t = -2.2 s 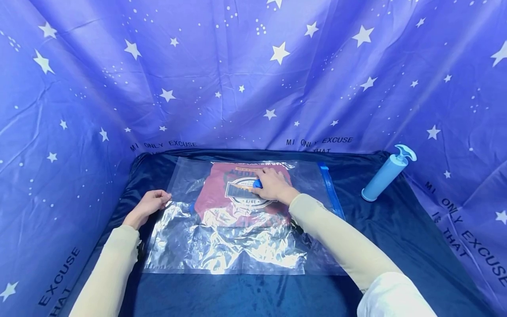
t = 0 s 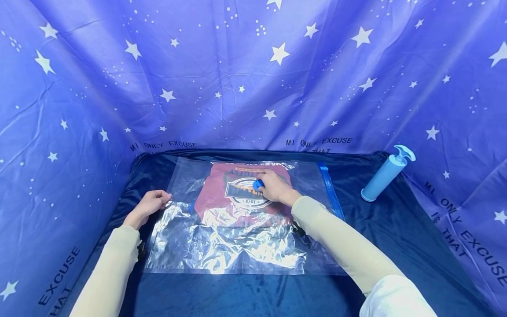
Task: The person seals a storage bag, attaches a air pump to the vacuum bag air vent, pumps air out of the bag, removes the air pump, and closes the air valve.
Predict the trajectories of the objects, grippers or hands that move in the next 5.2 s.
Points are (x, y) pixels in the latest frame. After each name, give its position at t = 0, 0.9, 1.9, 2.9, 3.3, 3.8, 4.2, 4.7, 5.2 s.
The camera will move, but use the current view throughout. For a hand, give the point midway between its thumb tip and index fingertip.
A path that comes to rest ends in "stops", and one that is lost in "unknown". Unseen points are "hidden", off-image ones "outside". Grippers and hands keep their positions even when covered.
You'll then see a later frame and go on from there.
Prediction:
small round blue valve cap: (259, 184) (275, 182) (332, 195) (375, 225) (378, 233) stops
right hand: (263, 183) (277, 181) (335, 195) (378, 225) (382, 233) (382, 225) (394, 196) (401, 173) (396, 172)

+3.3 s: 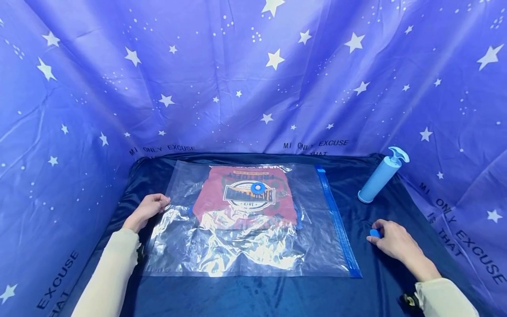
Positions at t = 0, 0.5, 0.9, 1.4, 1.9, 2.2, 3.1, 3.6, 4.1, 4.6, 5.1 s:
light blue hand air pump: (382, 176) (382, 176) (382, 176) (381, 176) (381, 176) (380, 176) (369, 170) (353, 167) (330, 161) (302, 158) (276, 160)
right hand: (379, 234) (379, 226) (389, 196) (396, 174) (391, 173) (386, 172) (374, 167) (359, 163) (334, 158) (304, 155) (278, 158)

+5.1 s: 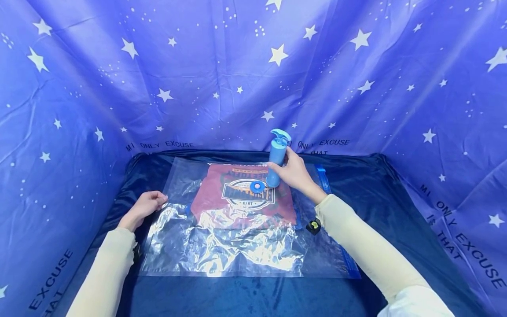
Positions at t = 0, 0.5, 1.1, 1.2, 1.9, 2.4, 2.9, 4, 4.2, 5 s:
light blue hand air pump: (276, 159) (262, 161) (258, 162) stops
left hand: (172, 202) (172, 201) (178, 183) (189, 176) (264, 173) stops
right hand: (279, 157) (264, 157) (260, 160) (260, 160) (258, 162) (257, 153) (260, 150) stops

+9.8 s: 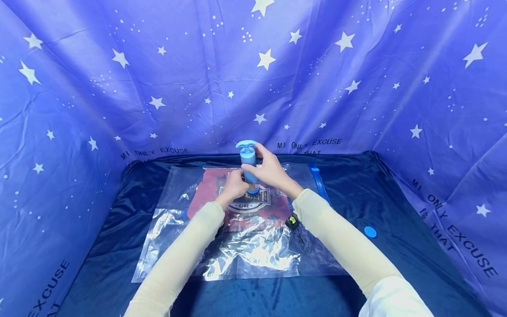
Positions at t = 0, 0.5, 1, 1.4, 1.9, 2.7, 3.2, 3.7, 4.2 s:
left hand: (261, 181) (261, 181) (261, 181) (262, 169) stops
right hand: (252, 154) (251, 155) (252, 158) (252, 156) (251, 145) (249, 131) (247, 87) (249, 126) (252, 139)

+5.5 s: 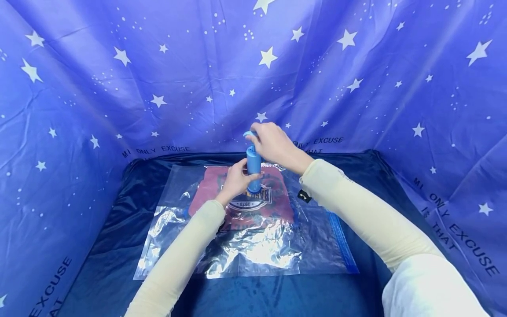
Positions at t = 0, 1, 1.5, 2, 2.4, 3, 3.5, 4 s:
right hand: (255, 136) (256, 143) (253, 91) (254, 134) (254, 122) (254, 111) (254, 130) (253, 94)

